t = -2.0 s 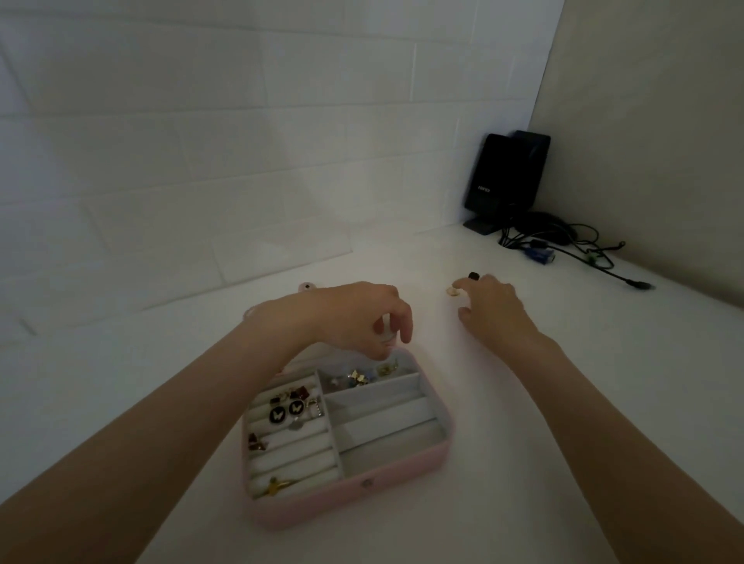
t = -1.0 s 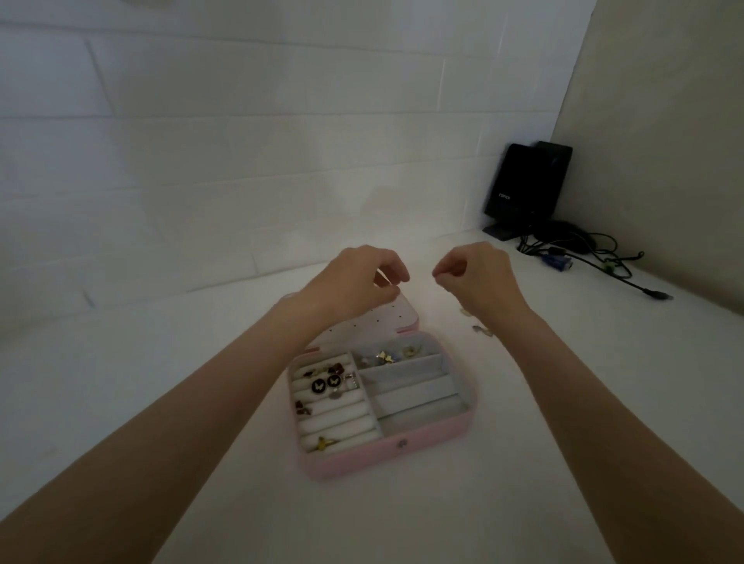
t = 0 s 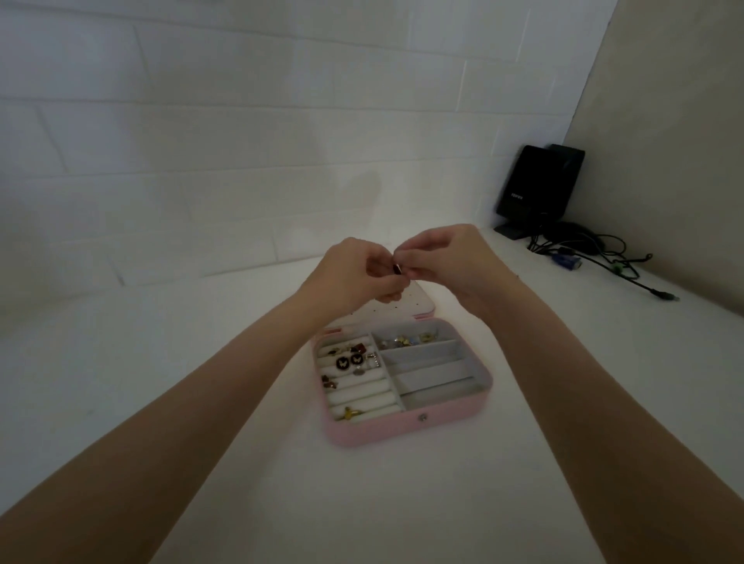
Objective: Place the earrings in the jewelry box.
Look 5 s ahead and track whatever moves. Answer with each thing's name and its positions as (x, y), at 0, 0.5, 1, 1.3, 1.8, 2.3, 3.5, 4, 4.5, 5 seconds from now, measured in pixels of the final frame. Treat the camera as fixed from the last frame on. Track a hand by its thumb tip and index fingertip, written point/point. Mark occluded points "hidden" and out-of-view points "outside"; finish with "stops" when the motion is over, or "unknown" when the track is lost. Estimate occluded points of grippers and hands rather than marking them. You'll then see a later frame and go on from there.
black square earring: (396, 269) (358, 319) (370, 385) stops
small reddish gold earring: (331, 385) (331, 385) (330, 386) (328, 386) (327, 387) (336, 343) (350, 344) (345, 339) (357, 354) (370, 355)
small reddish gold earring: (325, 379) (325, 379) (325, 377) (325, 376) (324, 375) (332, 348) (346, 347) (342, 340) hidden hidden
left hand: (408, 282)/(405, 280) (368, 328)/(357, 335) (349, 382)/(350, 376) (352, 380)/(345, 374) (324, 360)/(333, 364) (338, 354)/(344, 356) (348, 355)/(349, 354) (344, 341)/(342, 344) (333, 354)/(338, 343) (345, 351)/(335, 349)
right hand: (396, 261)/(396, 256) (361, 318)/(358, 316) (363, 381)/(369, 379) (362, 386)/(376, 375) (326, 381)/(316, 380) (337, 345)/(336, 347) (366, 317)/(356, 330) (348, 342)/(345, 334) (359, 360)/(356, 352) (370, 359)/(367, 355)

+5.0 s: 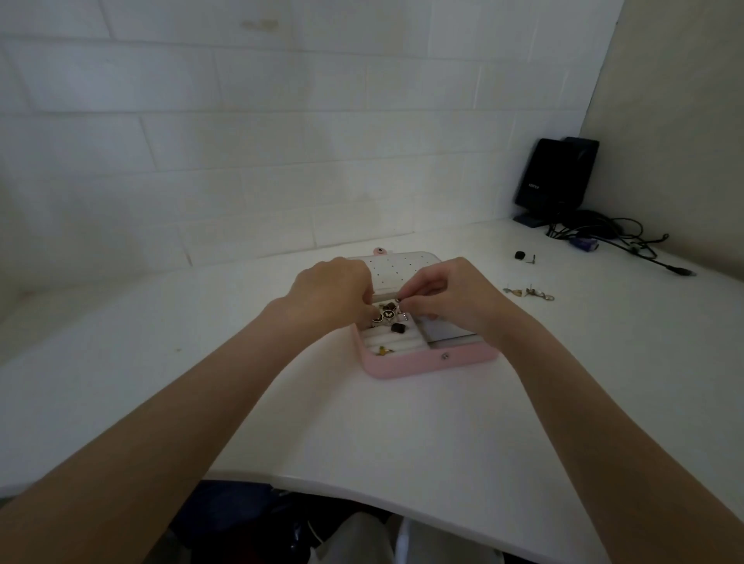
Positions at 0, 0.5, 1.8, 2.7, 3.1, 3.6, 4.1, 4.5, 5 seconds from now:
small reddish gold earring: (399, 301) (394, 308) (380, 304) (405, 334) stops
small reddish gold earring: hidden hidden hidden hidden hidden (390, 292) (386, 286) (393, 328) (392, 338)
left hand: (377, 306)/(369, 304) (376, 306)/(367, 309) (361, 295)/(357, 302) (386, 314)/(367, 316) (386, 314)/(374, 316) (389, 298)/(365, 301) (384, 289)/(371, 298) (390, 334)/(378, 338) (395, 334)/(384, 332)
right hand: (399, 309)/(397, 303) (395, 316)/(393, 310) (379, 312)/(375, 302) (404, 336)/(396, 330) (399, 332)/(396, 329) (396, 295)/(388, 287) (387, 292)/(382, 285) (391, 335)/(388, 329) (386, 337)/(391, 336)

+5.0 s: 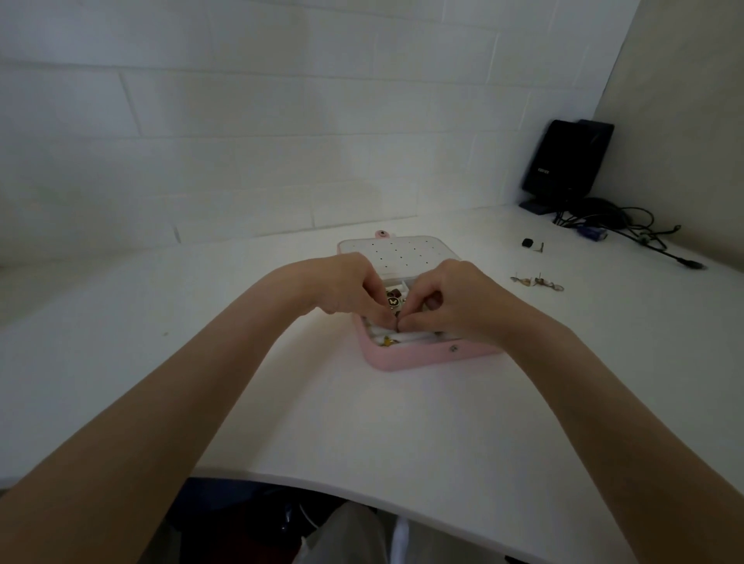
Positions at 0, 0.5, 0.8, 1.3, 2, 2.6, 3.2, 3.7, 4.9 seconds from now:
white triangular earring: hidden hidden hidden (524, 281) (455, 251) (405, 268) (395, 263) (386, 291) (376, 324)
left hand: (400, 323)/(389, 320) (404, 293)/(389, 298) (463, 261)/(462, 263) (493, 273)/(497, 271) (455, 248)/(456, 248) (400, 277)/(403, 272) (392, 265)/(394, 260) (369, 290)/(371, 287) (367, 300)/(368, 295)
right hand: (391, 326)/(398, 326) (413, 290)/(421, 289) (516, 250)/(498, 249) (529, 275)/(519, 276) (451, 241)/(444, 237) (409, 277)/(403, 264) (396, 267)/(394, 256) (385, 294)/(383, 290) (369, 324)/(360, 313)

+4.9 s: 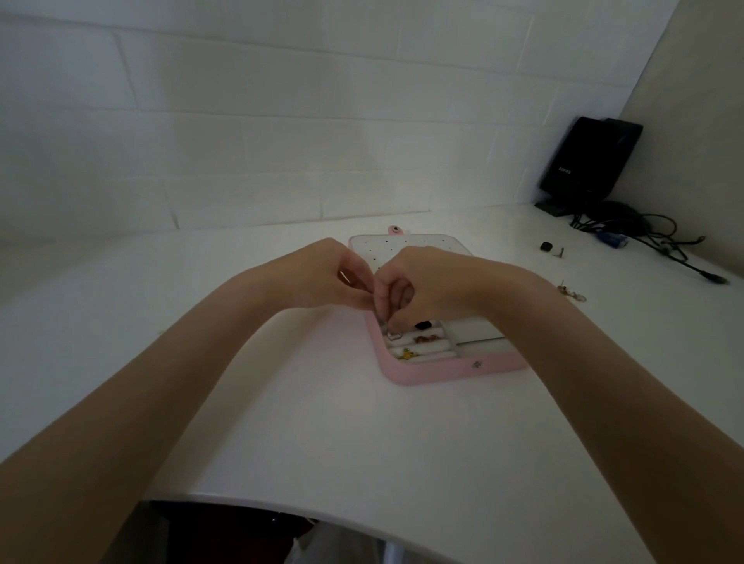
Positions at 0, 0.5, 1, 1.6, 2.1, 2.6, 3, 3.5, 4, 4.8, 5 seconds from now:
small shiny earring: hidden (572, 286) (563, 296) (544, 241) (508, 244) (487, 268) (476, 265) hidden hidden hidden hidden
small gold loop earring: hidden (599, 283) (599, 283) (599, 283) (599, 283) (579, 288) (568, 291) (558, 293) (542, 240) (493, 277) hidden
left hand: (383, 306)/(384, 299) (465, 270)/(466, 272) (484, 278)/(491, 293) (529, 254)/(541, 242) (500, 245)/(503, 244) (459, 260)/(468, 256) (457, 252)/(469, 256) (508, 264)/(519, 270) (520, 249)/(526, 247) (480, 281)/(482, 282) (496, 265)/(503, 268)
right hand: (385, 332)/(377, 321) (521, 246)/(498, 255) (570, 296)/(555, 295) (540, 245)/(536, 241) (502, 248)/(504, 243) (485, 274)/(485, 266) (469, 267)/(468, 266) (548, 284)/(549, 281) (526, 245)/(521, 253) (511, 266)/(515, 266) (547, 252)/(546, 255)

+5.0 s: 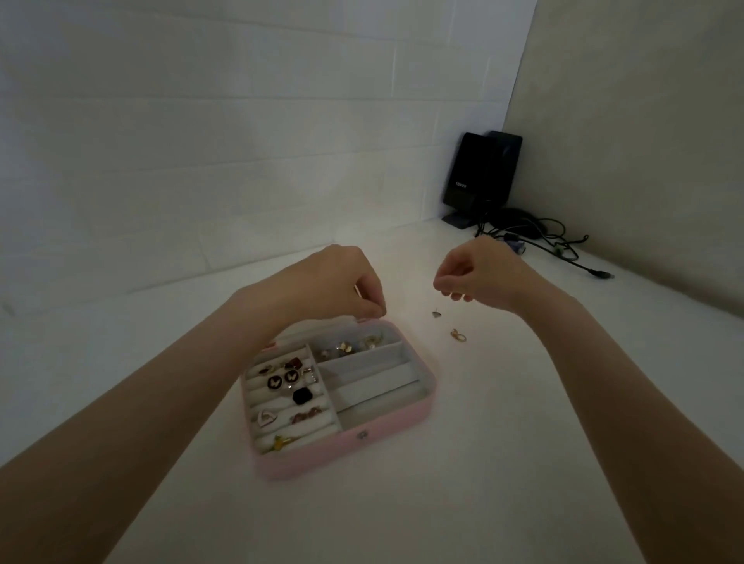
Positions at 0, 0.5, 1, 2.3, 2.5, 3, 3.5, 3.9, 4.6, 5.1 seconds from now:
small silver stud earring: (436, 314) (429, 308) (338, 298) (273, 355) (274, 360) (269, 353) (284, 341) (281, 347) (283, 394) (287, 375)
left hand: (383, 309)/(391, 311) (395, 303)/(403, 304) (340, 306)/(338, 314) (271, 367)/(273, 360) (280, 366)/(269, 363) (276, 372)/(270, 363) (271, 371)/(277, 363) (265, 352)/(267, 352) (276, 361)/(269, 361) (280, 410)/(276, 407)
right hand: (437, 283)/(434, 288) (430, 308)/(427, 304) (329, 286)/(325, 291) (274, 355)/(267, 357) (270, 360)/(262, 360) (264, 355)/(259, 355) (274, 344)/(274, 345) (273, 349)/(271, 352) (271, 400)/(269, 402) (278, 379)/(275, 383)

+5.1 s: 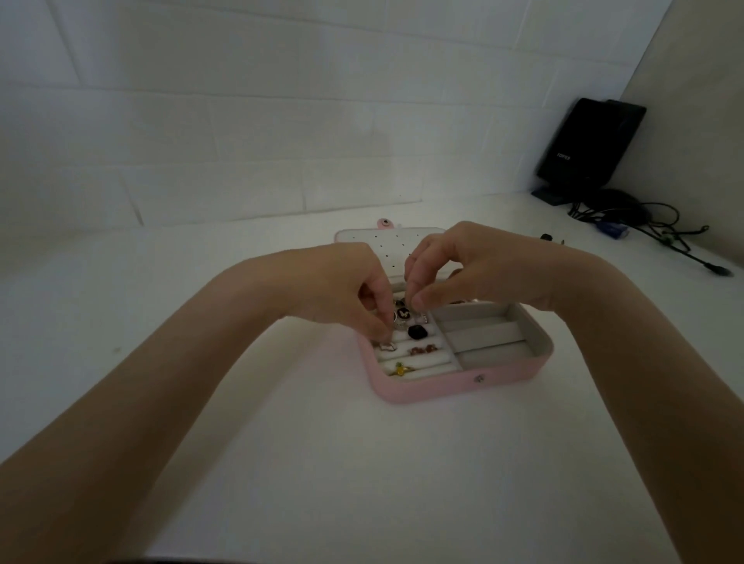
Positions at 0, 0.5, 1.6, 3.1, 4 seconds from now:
small silver stud earring: (410, 307) (385, 309) (374, 329) stops
left hand: (397, 340)/(393, 337) (375, 310)/(374, 310) (376, 314)/(378, 311) stops
right hand: (402, 308)/(403, 311) (377, 315)/(378, 314) (393, 299)/(404, 299) (390, 297)/(394, 301) (402, 339)/(398, 332)

